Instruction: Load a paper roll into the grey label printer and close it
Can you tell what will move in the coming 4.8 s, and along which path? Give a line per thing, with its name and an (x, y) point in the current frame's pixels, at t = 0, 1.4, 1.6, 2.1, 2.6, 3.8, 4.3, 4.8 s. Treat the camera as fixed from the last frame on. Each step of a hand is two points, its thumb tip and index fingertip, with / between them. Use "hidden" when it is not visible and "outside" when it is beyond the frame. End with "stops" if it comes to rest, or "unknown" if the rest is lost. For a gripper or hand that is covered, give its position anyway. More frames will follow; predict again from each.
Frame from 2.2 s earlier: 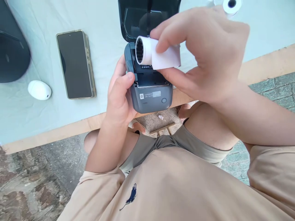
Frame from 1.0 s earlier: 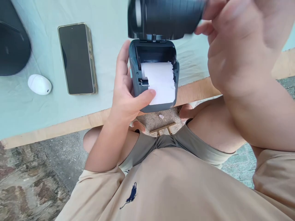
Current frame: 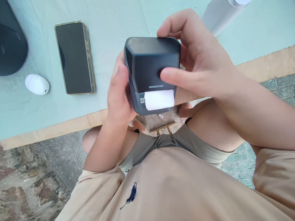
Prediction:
thin paper roll with wide black core: (159, 99) (156, 66) (155, 66) (162, 73) (270, 10) (199, 53) stops
thick paper roll with narrow core: (224, 14) (224, 14) (224, 14) (224, 14) (224, 14) (222, 10) outside (168, 63)
left hand: (126, 66)/(141, 48) (137, 68)/(141, 44) (138, 72)/(141, 46) (149, 78)/(151, 48) (134, 68)/(142, 45) (135, 62)/(144, 47) (137, 63)/(142, 46) (138, 61)/(144, 46)
right hand: (160, 75)/(159, 47) (195, 18)/outside unknown

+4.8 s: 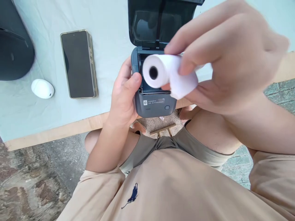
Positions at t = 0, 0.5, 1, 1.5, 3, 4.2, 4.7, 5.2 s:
grey label printer: (153, 85) (153, 84) (158, 82) (162, 82) (158, 73) (161, 73) (163, 75) (164, 78)
thick paper roll with narrow core: (167, 72) (154, 78) (160, 86) (165, 90) (155, 109) (150, 103) (159, 91) (168, 79)
left hand: (139, 69)/(145, 54) (134, 73)/(145, 59) (154, 106)/(140, 51) (173, 80)/(138, 10) (108, 52)/(148, 49) (119, 63)/(146, 71) unknown
right hand: (166, 59)/(167, 67) (159, 79)/(163, 74) (176, 78)/(173, 69) unknown

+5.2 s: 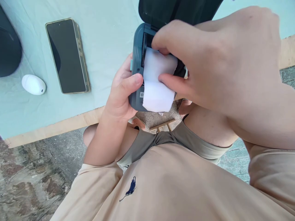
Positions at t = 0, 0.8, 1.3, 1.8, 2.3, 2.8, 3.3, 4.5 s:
grey label printer: (154, 68) (148, 63) (144, 60) (133, 55) (131, 56) (133, 56) (143, 62) (148, 61)
thin paper roll with wide black core: (190, 46) (190, 46) (190, 46) (190, 46) (182, 54) (170, 43) (154, 28) (151, 73)
thick paper roll with narrow core: (159, 69) hidden hidden (216, 40) (216, 40) hidden hidden hidden
left hand: (137, 68)/(150, 53) (118, 61)/(140, 62) (78, 52)/(133, 41) (77, 42)/(131, 30) (78, 39)/(134, 34) (80, 37)/(134, 34) (123, 50)/(137, 47) (141, 81)/(133, 42)

